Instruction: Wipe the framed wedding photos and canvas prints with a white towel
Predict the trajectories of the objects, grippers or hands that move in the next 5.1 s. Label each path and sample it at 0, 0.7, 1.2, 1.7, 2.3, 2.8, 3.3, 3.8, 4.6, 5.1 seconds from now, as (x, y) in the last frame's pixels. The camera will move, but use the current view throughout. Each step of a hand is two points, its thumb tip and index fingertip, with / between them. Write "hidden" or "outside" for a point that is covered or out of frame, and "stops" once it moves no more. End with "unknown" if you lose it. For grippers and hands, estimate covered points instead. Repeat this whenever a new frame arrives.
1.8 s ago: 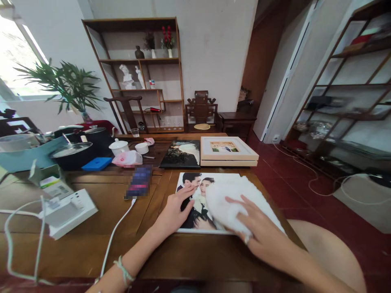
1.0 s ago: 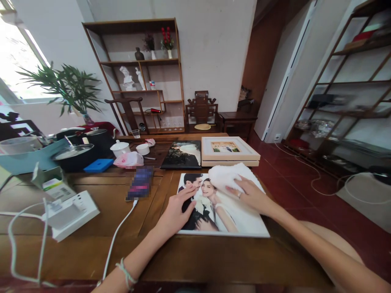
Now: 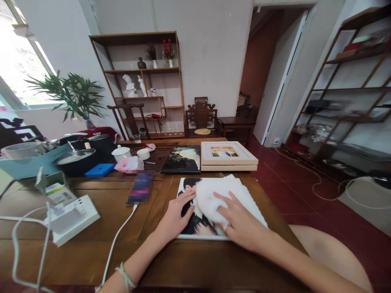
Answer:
white towel: (227, 201) (215, 182) (231, 230) (230, 183) (228, 223) (210, 182) (217, 177) (237, 215) (232, 194) (227, 193)
right hand: (224, 223)/(211, 217) (206, 196)/(199, 191) (244, 267)/(226, 261) (225, 195)/(217, 192) (230, 248)/(221, 242) (199, 183)/(202, 190) (209, 182)/(210, 185) (246, 237)/(231, 233) (231, 211)/(220, 207) (224, 210)/(217, 209)

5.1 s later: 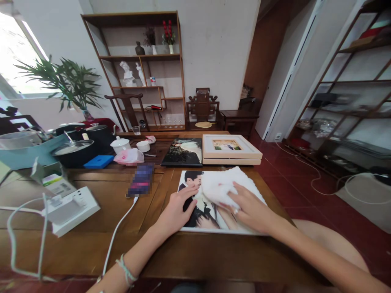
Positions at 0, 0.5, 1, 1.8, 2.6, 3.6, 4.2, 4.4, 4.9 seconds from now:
white towel: (230, 187) (230, 208) (232, 188) (233, 204) (234, 219) (228, 225) (225, 181) (199, 171) (240, 175)
right hand: (227, 204)/(220, 202) (227, 239)/(217, 234) (227, 208)/(217, 202) (246, 232)/(226, 229) (235, 256)/(228, 253) (222, 267)/(218, 266) (210, 188)/(205, 188) (187, 179)/(189, 185) (233, 182)/(228, 183)

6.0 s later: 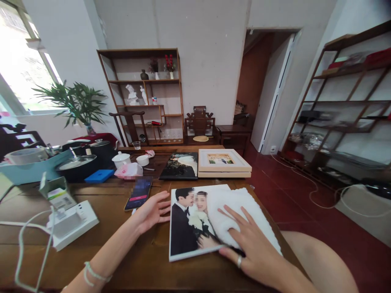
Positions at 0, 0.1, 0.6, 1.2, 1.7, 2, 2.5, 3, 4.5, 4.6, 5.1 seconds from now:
white towel: (239, 218) (230, 219) (244, 207) (273, 213) (279, 204) (265, 186) (235, 188) (229, 195) (236, 215) (230, 198) (236, 214)
wedding portrait canvas with yellow stand: (206, 220) (204, 222) (215, 200) (218, 209) (199, 216) (200, 215) (202, 218) (202, 212) stops
left hand: (170, 194)/(171, 193) (168, 194)/(169, 192) (164, 197)/(166, 186) (183, 205)/(184, 201) (174, 202)/(176, 203) (179, 202)/(176, 204) (180, 209)/(171, 210) (189, 213)/(190, 198) (186, 211)/(188, 198) stops
right hand: (223, 251)/(226, 241) (211, 271)/(213, 246) (246, 226)/(250, 230) (283, 196)/(274, 195) (278, 203)/(280, 196) (264, 193)/(265, 187) (250, 206)/(236, 207) (227, 214)/(218, 209) (240, 242)/(230, 241) (226, 219)/(222, 218) (243, 242)/(227, 240)

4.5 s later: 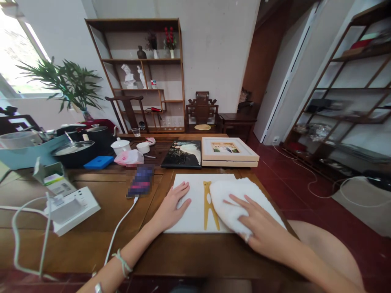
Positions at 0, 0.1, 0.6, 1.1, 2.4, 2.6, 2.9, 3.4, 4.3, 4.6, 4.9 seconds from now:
white towel: (243, 205) (236, 188) (244, 204) (232, 184) (225, 210) (225, 221) (215, 182) (220, 226) (211, 221) (221, 196) (195, 176)
left hand: (190, 201)/(192, 187) (190, 200)/(192, 187) (190, 199)/(191, 187) (191, 200)/(192, 188) (188, 198)/(193, 188) (187, 199)/(193, 188) (186, 198)/(191, 186) (183, 197)/(190, 186) (182, 191)/(185, 180) (187, 197)/(192, 186) (188, 197)/(196, 189)
right hand: (248, 233)/(237, 231) (233, 209)/(228, 208) (252, 233)/(234, 230) (223, 201)/(220, 197) (217, 242)/(209, 237) (215, 258)/(206, 245) (200, 194)/(198, 190) (203, 271)/(200, 255) (209, 263)/(197, 256) (217, 214)/(206, 211) (183, 182)/(185, 186)

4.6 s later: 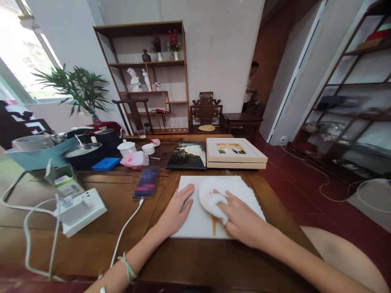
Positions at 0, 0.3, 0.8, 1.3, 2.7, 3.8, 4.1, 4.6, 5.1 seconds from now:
white towel: (229, 200) (201, 178) (232, 177) (246, 200) (258, 213) (240, 189) (228, 185) (231, 210) (221, 206)
right hand: (225, 219)/(213, 215) (189, 184)/(191, 188) (223, 182)/(220, 187) (253, 229)/(235, 222) (257, 230)/(245, 222) (226, 200)/(220, 197) (223, 205)/(212, 201) (224, 240)/(214, 232) (214, 231)/(204, 224)

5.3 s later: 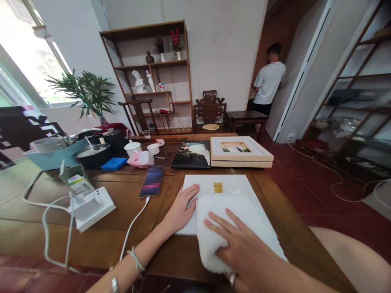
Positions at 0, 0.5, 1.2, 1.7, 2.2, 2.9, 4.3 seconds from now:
white towel: (235, 229) (218, 185) (225, 187) (197, 176) (244, 178) (246, 185) (258, 219)
left hand: (195, 199)/(203, 190) (194, 193)/(199, 182) (195, 197)/(201, 188) stops
right hand: (227, 270)/(211, 255) (210, 206)/(202, 202) (218, 201)/(215, 200) (183, 178)/(186, 182) (231, 176)/(231, 180) (243, 204)/(235, 202) (269, 252)/(250, 242)

